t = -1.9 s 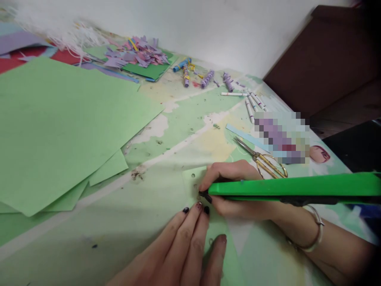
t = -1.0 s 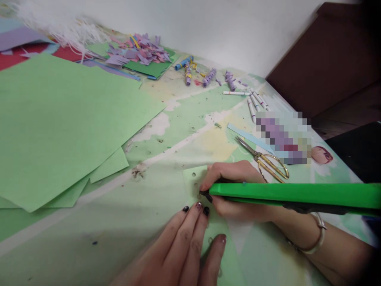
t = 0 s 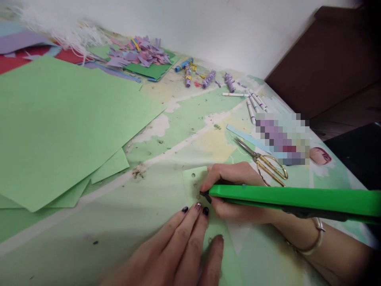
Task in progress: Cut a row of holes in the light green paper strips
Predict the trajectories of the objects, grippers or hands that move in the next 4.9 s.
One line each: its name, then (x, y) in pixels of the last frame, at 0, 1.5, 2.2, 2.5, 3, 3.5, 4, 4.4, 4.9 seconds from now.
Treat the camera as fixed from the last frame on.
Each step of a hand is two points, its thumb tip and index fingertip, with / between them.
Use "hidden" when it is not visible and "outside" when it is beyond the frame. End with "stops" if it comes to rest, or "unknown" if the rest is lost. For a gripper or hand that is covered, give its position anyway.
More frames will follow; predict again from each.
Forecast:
green utility knife: (292, 200) (289, 195) (286, 184) (285, 196) (286, 195) (294, 181) (280, 181) (278, 187) (283, 184)
light green paper strip with circles: (216, 229) (220, 232) (223, 230) (223, 231) (223, 230) (220, 206) (213, 213) (210, 213) (206, 211)
left hand: (208, 257)/(218, 241) (175, 170)/(179, 167) (184, 176)/(192, 184) (183, 176)/(192, 186) (180, 177)/(189, 186) (174, 186)/(185, 193) (172, 187)/(185, 194) (174, 186)/(186, 196) (175, 188)/(186, 198)
right hand: (211, 198)/(205, 196) (210, 194)/(198, 188) (208, 200)/(199, 196) (209, 199)/(200, 195) (209, 198)/(198, 194) (216, 190)/(206, 184) (210, 201)/(199, 196) stops

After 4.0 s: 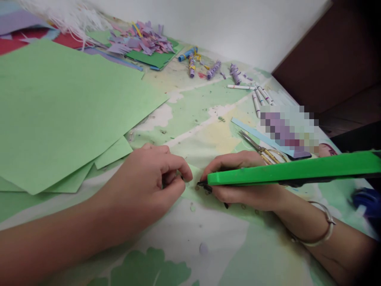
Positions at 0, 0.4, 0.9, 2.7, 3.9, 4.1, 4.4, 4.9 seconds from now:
green utility knife: (289, 172) (287, 179) (292, 175) (290, 183) (288, 174) (288, 176) (289, 175) (288, 171)
light green paper strip with circles: (217, 203) (214, 203) (210, 201) (204, 170) (203, 172) (203, 169) (199, 172) (199, 172)
left hand: (176, 177)/(188, 185) (178, 176)/(189, 187) (178, 178)/(189, 189) (182, 181)/(194, 189) (185, 181)/(196, 188) (185, 181)/(196, 188) (182, 185)/(195, 192) (184, 184)/(191, 202)

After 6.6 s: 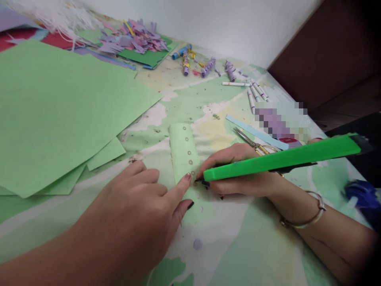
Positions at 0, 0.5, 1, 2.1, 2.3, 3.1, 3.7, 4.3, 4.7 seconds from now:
green utility knife: (277, 161) (274, 161) (277, 162) (280, 162) (280, 162) (282, 161) (288, 166) (295, 167) (290, 171)
light green paper strip with circles: (186, 167) (186, 166) (186, 167) (186, 167) (186, 167) (186, 164) (186, 164) (182, 162) (179, 160)
left hand: (184, 199)/(189, 182) (178, 212)/(186, 183) (177, 213)/(187, 182) (179, 213)/(189, 182) (178, 213)/(188, 180) (192, 210)/(195, 188) (188, 209)/(192, 187) unknown
right hand: (211, 188)/(200, 181) (210, 186)/(199, 181) (210, 188)/(198, 182) (212, 188)/(200, 183) (211, 189)/(199, 183) (209, 178)/(202, 177) (213, 177)/(208, 179) (214, 162)/(212, 160) (211, 164)/(206, 160)

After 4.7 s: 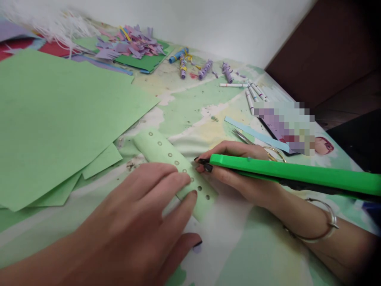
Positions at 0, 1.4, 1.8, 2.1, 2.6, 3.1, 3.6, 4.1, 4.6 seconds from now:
green utility knife: (292, 174) (284, 175) (285, 170) (284, 170) (279, 171) (281, 168) (284, 173) (279, 162) (283, 167)
light green paper strip with circles: (177, 165) (177, 168) (177, 171) (175, 173) (176, 176) (177, 176) (177, 175) stops
left hand: (195, 226)/(199, 198) (194, 230)/(200, 190) (177, 176)/(191, 148) (180, 181)/(180, 156) (176, 180)/(184, 158) (177, 179)/(187, 158) (173, 181)/(184, 160) (173, 191)/(184, 186) unknown
right hand: (210, 168)/(205, 164) (205, 180)/(201, 181) (204, 178)/(200, 180) (207, 181)/(200, 180) (206, 183)/(201, 183) (207, 182)/(203, 184) (207, 182)/(200, 182) (207, 178)/(201, 178) (208, 177)/(205, 179)

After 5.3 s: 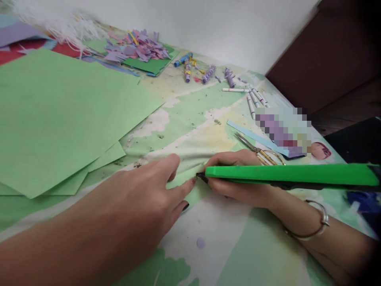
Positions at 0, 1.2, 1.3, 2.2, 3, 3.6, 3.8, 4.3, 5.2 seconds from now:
green utility knife: (286, 176) (291, 180) (290, 182) (223, 212) (231, 194) stops
light green paper strip with circles: (186, 176) (187, 173) (187, 173) (198, 189) hidden hidden hidden hidden hidden
right hand: (210, 178)/(205, 180) (212, 180)/(210, 183) (213, 179)/(210, 181) (221, 162)/(210, 150) unknown

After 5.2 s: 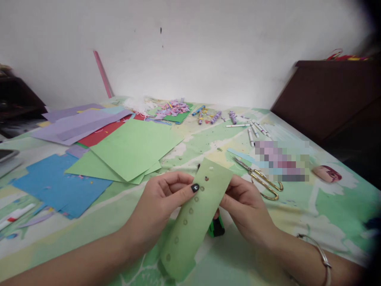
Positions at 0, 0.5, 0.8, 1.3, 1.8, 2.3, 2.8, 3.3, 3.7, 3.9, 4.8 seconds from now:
light green paper strip with circles: (195, 218) (202, 223) (206, 223) (210, 225) (208, 227) (210, 228) (207, 227) (201, 228) (203, 228) (202, 228) (199, 216)
left hand: (200, 185)/(201, 186) (203, 187)/(197, 190) (206, 190)/(199, 194) (207, 193)/(199, 199) (207, 191)/(202, 196) (208, 191)/(208, 192) (207, 189)/(207, 199) (207, 189)/(206, 198) (207, 191)/(207, 199) (207, 191)/(207, 200) (199, 182)/(193, 189)
right hand: (211, 193)/(207, 189) (207, 196)/(199, 192) (208, 199)/(203, 199) (211, 196)/(205, 200) (207, 199)/(203, 202) (209, 198)/(203, 199) (206, 200)/(202, 198) (208, 201)/(202, 197) (208, 202)/(200, 198) (208, 201)/(200, 199) (219, 173)/(221, 173)

